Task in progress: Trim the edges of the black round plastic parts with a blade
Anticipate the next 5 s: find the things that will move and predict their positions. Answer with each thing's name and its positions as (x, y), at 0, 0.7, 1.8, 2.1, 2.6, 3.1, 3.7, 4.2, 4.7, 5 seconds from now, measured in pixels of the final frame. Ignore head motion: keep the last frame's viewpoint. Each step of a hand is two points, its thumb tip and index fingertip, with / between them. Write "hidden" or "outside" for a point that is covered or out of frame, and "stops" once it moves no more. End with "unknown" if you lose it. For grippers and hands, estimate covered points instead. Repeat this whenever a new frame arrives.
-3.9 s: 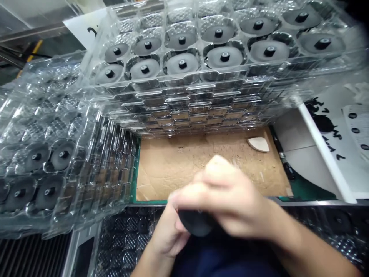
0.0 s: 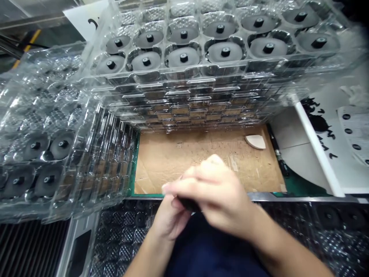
black round plastic part: (189, 202) (182, 178) (192, 197) (189, 197) (198, 203) (191, 211) (176, 192) (171, 193) (173, 198) (176, 188)
white wedge-shaped pad: hidden (176, 192) (192, 163) (196, 169) (206, 183) (162, 204) (175, 182) (170, 207) (156, 175) (208, 181)
left hand: (184, 194)/(189, 168) (177, 187)/(179, 168) (172, 205)/(195, 177) (168, 203)/(192, 177) (184, 201)/(205, 183) (179, 203)/(193, 180) (167, 193)/(179, 170) (164, 203)/(173, 173) (153, 206)/(183, 177) (156, 195)/(179, 170)
right hand: (197, 178)/(176, 182) (184, 194)/(171, 187) (207, 169)/(190, 170) (210, 177)/(203, 176) (206, 186)/(188, 186) (201, 192)/(176, 195) (194, 183)/(181, 171) (179, 211)/(162, 210) (173, 176)/(161, 181) (211, 182)/(207, 174)

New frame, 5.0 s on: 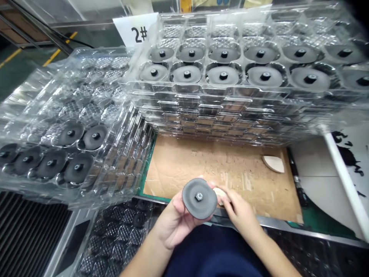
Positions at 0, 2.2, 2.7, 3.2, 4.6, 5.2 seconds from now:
black round plastic part: (199, 199) (225, 243) (225, 230) (225, 238) (214, 205) (212, 219)
white wedge-shaped pad: (220, 195) (218, 205) (220, 203) hidden (242, 188) (240, 188)
left hand: (181, 202)/(200, 180) (225, 239)/(236, 219) (227, 243)/(225, 206) (228, 234)/(219, 195) (202, 216)/(209, 184) (193, 223)/(202, 186)
right hand: (224, 196)/(219, 186) (228, 202)/(217, 199) (243, 220)/(215, 215) (247, 220)/(217, 217) (248, 191)/(241, 183) (243, 210)/(233, 204)

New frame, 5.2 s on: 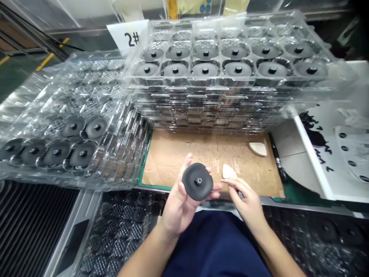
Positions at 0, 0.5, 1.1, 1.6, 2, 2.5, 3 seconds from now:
black round plastic part: (198, 182) (212, 212) (231, 217) (232, 198) (230, 191) (233, 195) (234, 195)
left hand: (183, 184)/(190, 160) (222, 232)/(181, 175) (246, 248)/(217, 162) (241, 229)/(221, 157) (234, 221)/(216, 157) (240, 221)/(222, 158) (242, 227)/(225, 160)
right hand: (230, 185)/(221, 182) (229, 220)/(224, 209) (244, 232)/(250, 225) (244, 208)/(249, 207) (250, 203)/(254, 202) (242, 204)/(244, 201) (245, 203)/(251, 204)

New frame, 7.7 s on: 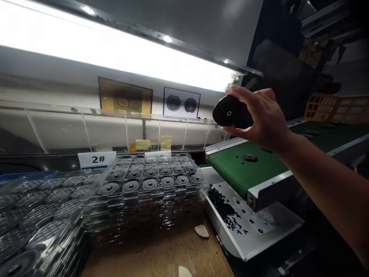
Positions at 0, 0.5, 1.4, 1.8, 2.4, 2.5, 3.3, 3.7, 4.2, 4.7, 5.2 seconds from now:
black round plastic part: (229, 112) (211, 128) outside (155, 261) (158, 267) (159, 273) (163, 259) (164, 260) (157, 260) (163, 259) (159, 257)
white wedge-shaped pad: (184, 272) (184, 272) (182, 262) (186, 261) (162, 244) (161, 236) (170, 240) (168, 251) outside (173, 238) (173, 254)
right hand: (223, 126)/(226, 93) (210, 154)/(196, 112) outside/(180, 263) (187, 270)/(185, 263) (160, 259)/(151, 262) (160, 255)/(151, 259) (179, 261)/(169, 257) (177, 263)/(168, 264) outside (179, 253)/(173, 245) (179, 266)/(171, 265)

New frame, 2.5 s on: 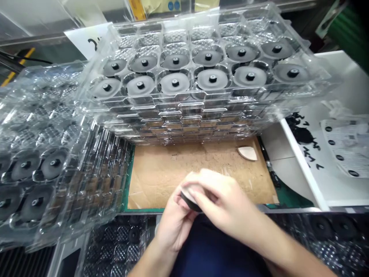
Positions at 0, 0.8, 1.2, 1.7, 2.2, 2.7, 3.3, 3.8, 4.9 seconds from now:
black round plastic part: (191, 201) (196, 203) (197, 203) (188, 187) (196, 191) (189, 195) (182, 193) (192, 185) (189, 197)
white wedge-shaped pad: (191, 192) (209, 203) (206, 225) (218, 193) (215, 188) (214, 216) (221, 206) (228, 196) (208, 226)
left hand: (192, 197)/(193, 181) (193, 213)/(195, 182) (194, 211)/(194, 181) (178, 190)/(185, 172) (191, 197)/(193, 176) (190, 202)/(189, 176) (187, 200)/(173, 169) (188, 191)/(186, 167) (197, 199)/(192, 176)
right hand: (191, 197)/(178, 198) (222, 215)/(206, 206) (219, 216)/(203, 214) (217, 196)/(215, 189) (220, 195)/(210, 182) (219, 210)/(207, 207) (200, 234)/(185, 237) (225, 198)/(213, 189) (199, 212)/(184, 205)

